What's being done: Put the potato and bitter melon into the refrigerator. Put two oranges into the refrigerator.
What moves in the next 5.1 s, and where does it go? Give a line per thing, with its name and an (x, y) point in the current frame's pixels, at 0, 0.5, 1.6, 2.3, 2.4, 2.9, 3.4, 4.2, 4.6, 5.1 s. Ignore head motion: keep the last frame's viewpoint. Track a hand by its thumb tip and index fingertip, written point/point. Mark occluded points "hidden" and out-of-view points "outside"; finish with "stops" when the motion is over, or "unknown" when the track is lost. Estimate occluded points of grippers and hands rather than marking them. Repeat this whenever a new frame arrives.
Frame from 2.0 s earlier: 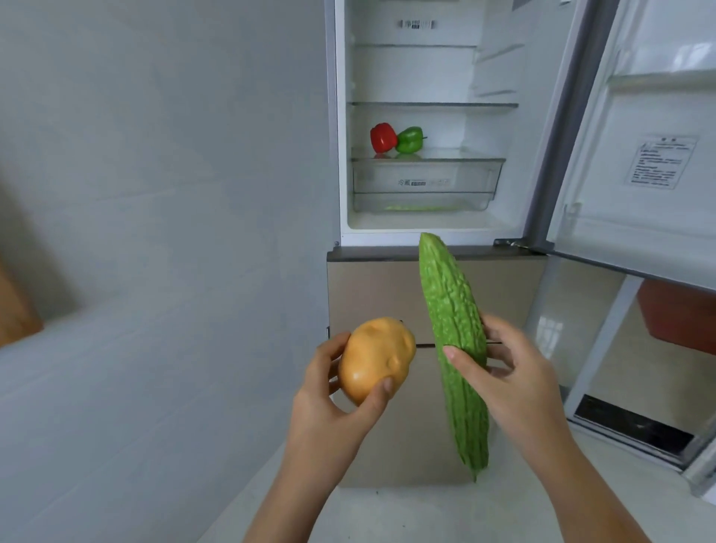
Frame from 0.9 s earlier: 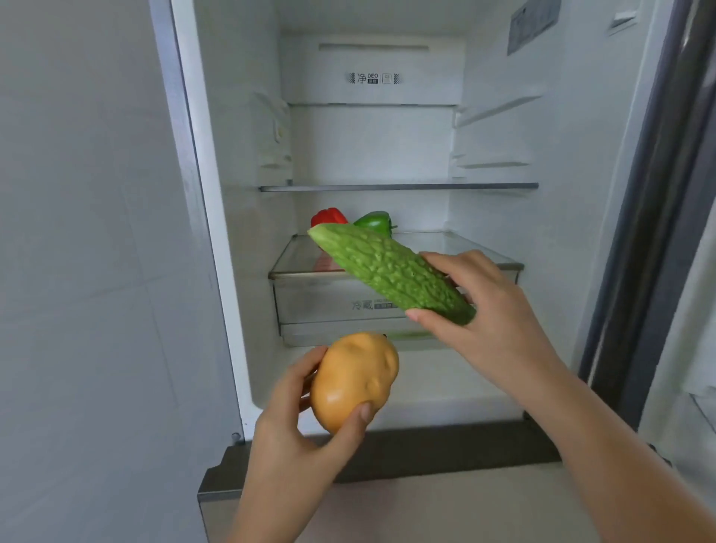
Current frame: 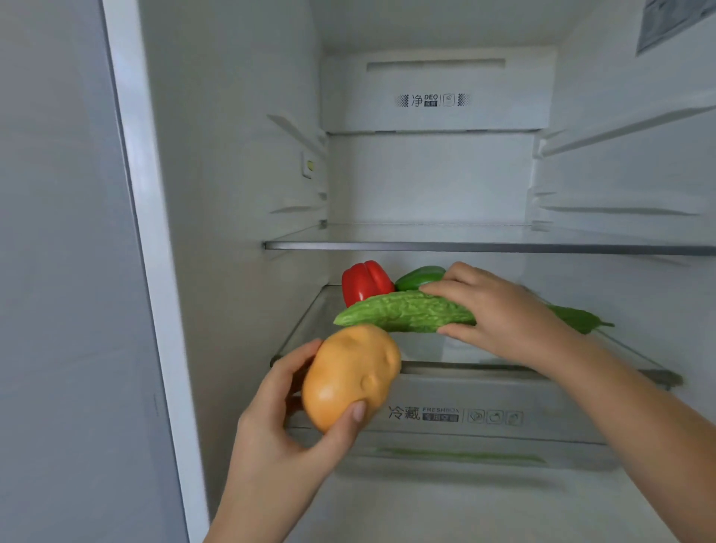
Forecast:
yellow-brown potato: (351, 375) (347, 307) (357, 310) (355, 314) (355, 314) (355, 314) hidden hidden hidden hidden
green bitter melon: (447, 311) (454, 312) (463, 309) (466, 314) (466, 314) (466, 314) hidden hidden hidden hidden
left hand: (368, 425)/(333, 345) (363, 323)/(335, 283) (374, 329)/(340, 274) (368, 449)/(363, 404) (356, 484)/(352, 436) outside unknown
right hand: (437, 323)/(416, 278) (448, 322)/(424, 289) (455, 325)/(436, 285) (429, 416)/(435, 379) (427, 459)/(434, 416) outside unknown

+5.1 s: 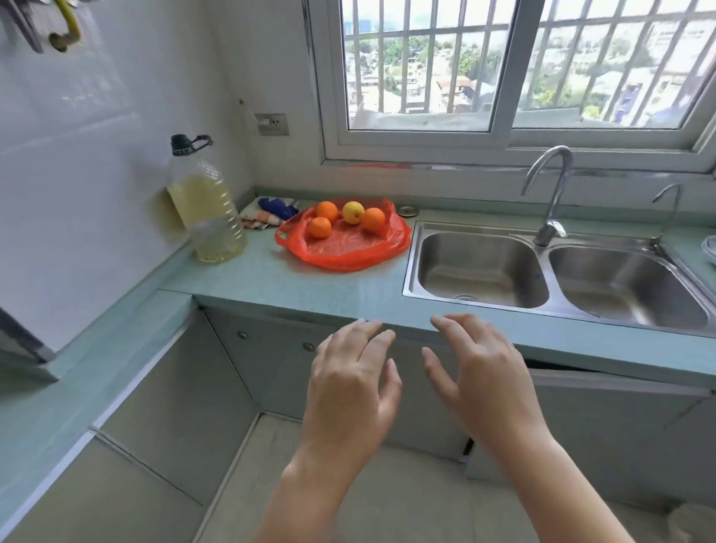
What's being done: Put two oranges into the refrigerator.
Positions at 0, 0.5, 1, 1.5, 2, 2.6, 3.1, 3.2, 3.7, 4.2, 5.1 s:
small flattish orange: (319, 227) (319, 227) (319, 227) (319, 227) (319, 227) (324, 228) (326, 227) (328, 223) (334, 205) (350, 193) (399, 269)
large orange with green stem: (374, 221) (374, 221) (374, 221) (374, 221) (374, 221) (372, 221) (370, 225) (369, 225) (369, 214) (386, 201) (432, 308)
left hand: (390, 359)/(390, 336) (316, 238)/(320, 230) (306, 220)/(310, 217) (321, 211)/(323, 209) (328, 215)/(328, 208) (333, 224)/(327, 214) (335, 226)/(326, 213) (336, 221)/(326, 209) (343, 205)/(334, 191) (359, 197)/(355, 183) (399, 287)/(418, 257)
right hand: (430, 346)/(437, 322) (339, 228)/(347, 219) (332, 213)/(340, 207) (355, 210)/(361, 202) (368, 217)/(374, 207) (365, 213)/(378, 207) (360, 223)/(376, 212) (358, 224)/(374, 212) (357, 213)/(375, 200) (370, 202)/(393, 182) (392, 286)/(457, 291)

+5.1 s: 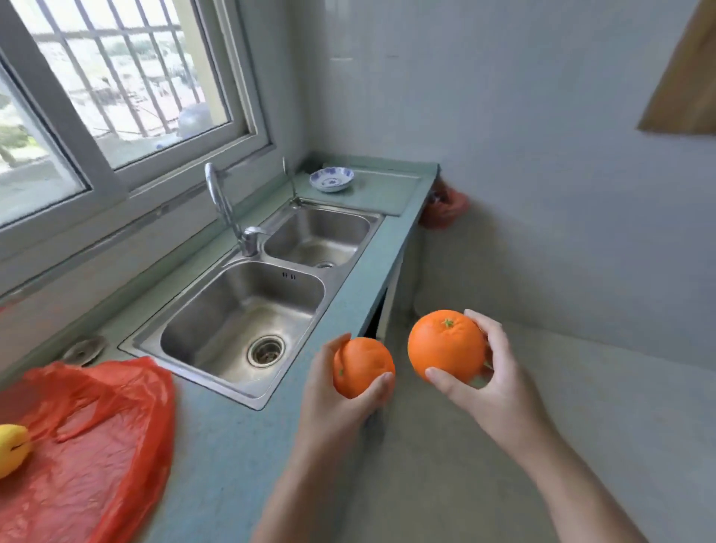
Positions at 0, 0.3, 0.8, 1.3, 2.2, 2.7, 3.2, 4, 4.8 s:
small flattish orange: (364, 367) (597, 328) outside outside outside outside outside outside outside
large orange with green stem: (446, 346) (709, 333) outside outside outside outside hidden hidden hidden
left hand: (395, 377)/(359, 335) (628, 349)/(586, 291) outside outside outside outside outside outside outside
right hand: (428, 377)/(460, 308) (679, 354)/outside outside outside outside unknown

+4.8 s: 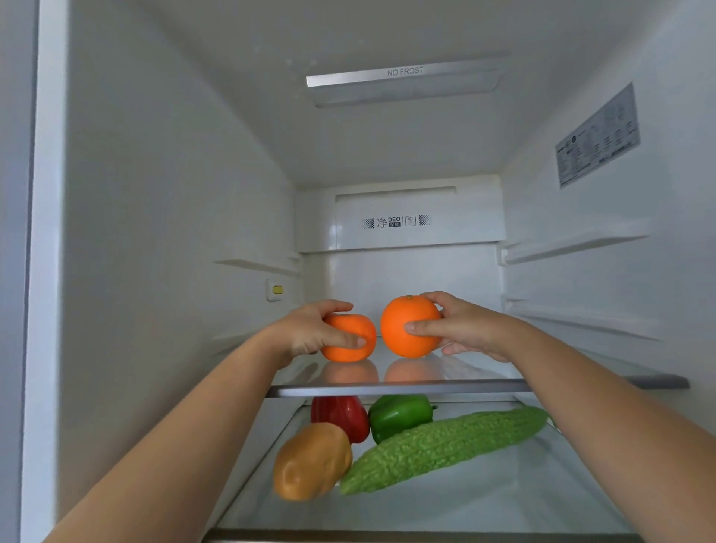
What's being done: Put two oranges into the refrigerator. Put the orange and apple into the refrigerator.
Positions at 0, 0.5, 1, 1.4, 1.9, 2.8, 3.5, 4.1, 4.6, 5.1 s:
left hand: (363, 342)/(356, 305) (360, 337)/(354, 301) (348, 347)/(316, 294) (322, 385)/(304, 333) outside unknown
right hand: (403, 325)/(413, 294) (407, 331)/(415, 292) (420, 316)/(436, 266) (363, 365)/(366, 320) outside/(196, 534) unknown

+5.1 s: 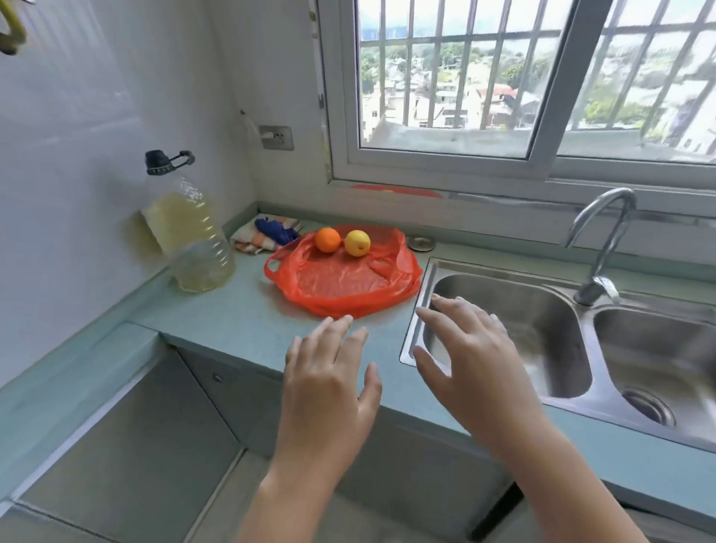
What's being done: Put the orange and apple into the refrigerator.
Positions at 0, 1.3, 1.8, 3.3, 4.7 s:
round medium orange: (327, 240) (327, 240) (330, 239) (334, 228) (470, 326)
yellow apple: (357, 243) (357, 243) (357, 241) (366, 233) (534, 398)
left hand: (370, 363)/(362, 333) (317, 225)/(321, 223) (327, 243)/(326, 231) (337, 228)/(330, 208) (449, 351)/(479, 297)
right hand: (419, 343)/(421, 315) (349, 240)/(355, 229) (349, 247)/(359, 234) (352, 237)/(370, 214) (489, 380)/(586, 383)

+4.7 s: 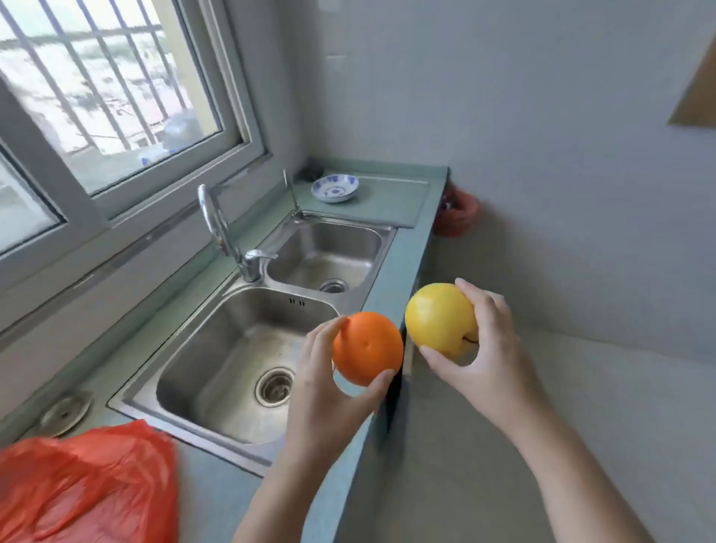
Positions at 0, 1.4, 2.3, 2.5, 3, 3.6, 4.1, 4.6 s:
round medium orange: (367, 348) outside outside outside hidden hidden hidden hidden
yellow apple: (442, 320) outside hidden hidden hidden hidden hidden hidden
left hand: (395, 378)/(360, 322) outside outside outside unknown
right hand: (423, 350)/(454, 278) outside unknown

